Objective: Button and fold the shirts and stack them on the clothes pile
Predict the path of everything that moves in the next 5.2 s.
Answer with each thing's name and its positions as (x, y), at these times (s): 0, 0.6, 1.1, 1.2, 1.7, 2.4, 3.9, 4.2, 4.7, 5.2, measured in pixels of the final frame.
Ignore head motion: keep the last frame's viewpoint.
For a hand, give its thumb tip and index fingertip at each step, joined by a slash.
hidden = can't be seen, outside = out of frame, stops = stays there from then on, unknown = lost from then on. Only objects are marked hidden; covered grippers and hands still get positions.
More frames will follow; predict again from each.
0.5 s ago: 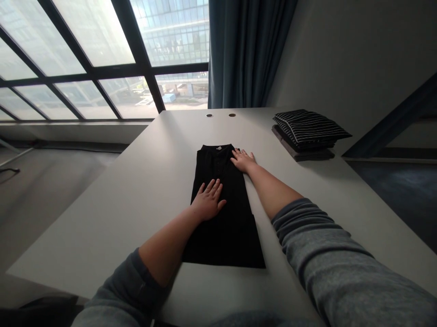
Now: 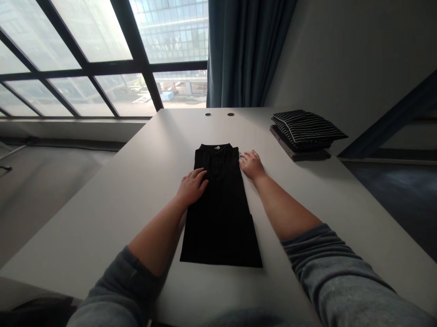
black buttoned shirt: (220, 203) (220, 208) (220, 210) (220, 210) (220, 210) (219, 201) (220, 213) stops
left hand: (206, 181)/(207, 172) (198, 156)/(197, 155) (199, 151)/(198, 149) (200, 150)/(197, 145) (201, 149)/(201, 144) (200, 146)/(196, 136) (190, 184)/(200, 179) (190, 178)/(198, 174) (187, 191)/(197, 189) (206, 179)/(208, 167)
right hand: (240, 159)/(239, 156) (235, 157)/(236, 155) (234, 149)/(234, 147) (234, 149)/(234, 145) (232, 149)/(229, 145) (234, 144)/(234, 139) (245, 181)/(230, 178) (244, 178)/(233, 178) (246, 191)/(234, 189) (232, 178)/(230, 166)

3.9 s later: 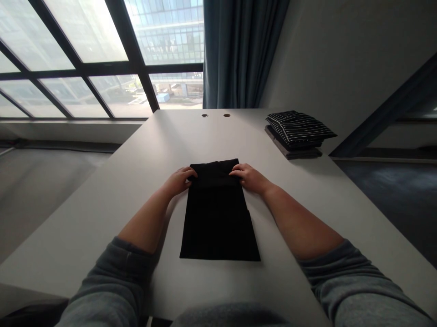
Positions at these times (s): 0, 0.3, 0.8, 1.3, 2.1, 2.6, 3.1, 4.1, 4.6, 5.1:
left hand: (189, 182)/(198, 178) (189, 177)/(197, 172) (185, 190)/(196, 188) (204, 177)/(206, 166) (216, 181)/(217, 170) (207, 179)/(209, 169) (192, 172)/(190, 167) (221, 193)/(222, 183) (228, 181)/(229, 179) (230, 187)/(231, 183)
right hand: (242, 179)/(228, 176) (241, 176)/(231, 176) (244, 189)/(232, 187) (230, 176)/(228, 164) (222, 177)/(221, 165) (219, 180)/(220, 168) (237, 171)/(238, 164) (248, 188)/(243, 184) (242, 182)/(245, 183) (238, 189)/(237, 188)

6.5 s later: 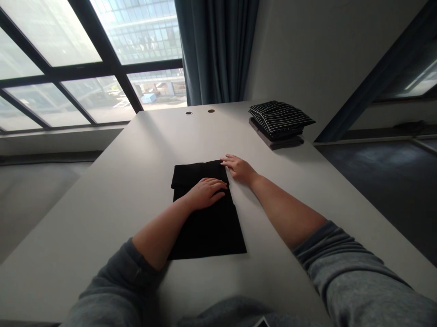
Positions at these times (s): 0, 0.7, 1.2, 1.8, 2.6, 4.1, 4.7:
left hand: (225, 194)/(228, 190) (173, 187)/(175, 183) (173, 188)/(172, 184) (176, 192)/(177, 197) (174, 189)/(179, 186) (187, 196)/(185, 182) (184, 205)/(183, 187)
right hand: (228, 167)/(218, 164) (217, 169)/(210, 167) (181, 168)/(173, 171) (179, 170)/(179, 172) (178, 170)/(178, 173) (199, 161)/(197, 159) (222, 192)/(214, 182)

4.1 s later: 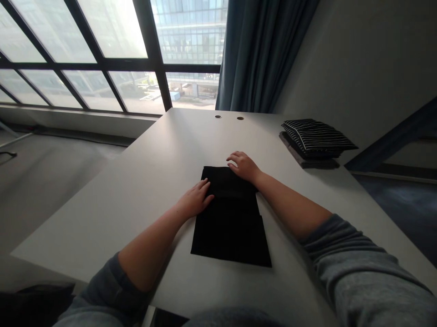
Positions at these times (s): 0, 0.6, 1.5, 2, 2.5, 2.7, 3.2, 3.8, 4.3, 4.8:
black buttoned shirt: (229, 215) (229, 215) (229, 212) (229, 212) (231, 222) (235, 239) (237, 223) (230, 205) stops
left hand: (212, 196)/(211, 182) (208, 204)/(208, 187) (194, 244)/(204, 237) (195, 241)/(201, 237) (194, 251)/(201, 247) (194, 270)/(200, 268) (197, 215)/(198, 212) (204, 185)/(203, 186) (203, 186)/(203, 183) (229, 212)/(232, 195)
right hand: (228, 165)/(225, 163) (248, 200)/(241, 187) (267, 254)/(248, 242) (263, 247)/(248, 244) (270, 261)/(258, 258) (281, 283)/(268, 280) (278, 221)/(271, 217) (254, 188)/(252, 187) (254, 189)/(254, 186) (243, 208)/(242, 192)

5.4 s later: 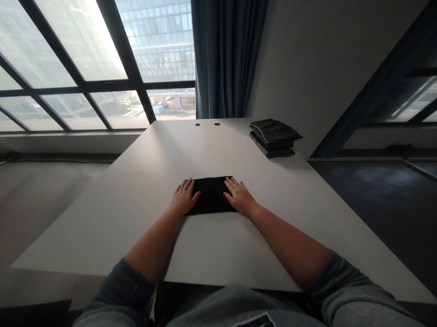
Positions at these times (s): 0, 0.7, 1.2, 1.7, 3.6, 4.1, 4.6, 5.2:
black buttoned shirt: (211, 195) (211, 194) (211, 194) (209, 195) hidden hidden (272, 128) (279, 128)
left hand: (199, 192)/(195, 181) (192, 188)/(190, 182) (193, 187)/(189, 178) (189, 185)/(188, 175) (194, 193)/(196, 190) (195, 193)/(196, 190) (194, 193)/(195, 190) (208, 213)/(214, 201)
right hand: (225, 193)/(223, 181) (228, 188)/(227, 179) (229, 185)/(226, 177) (227, 193)/(224, 172) unknown

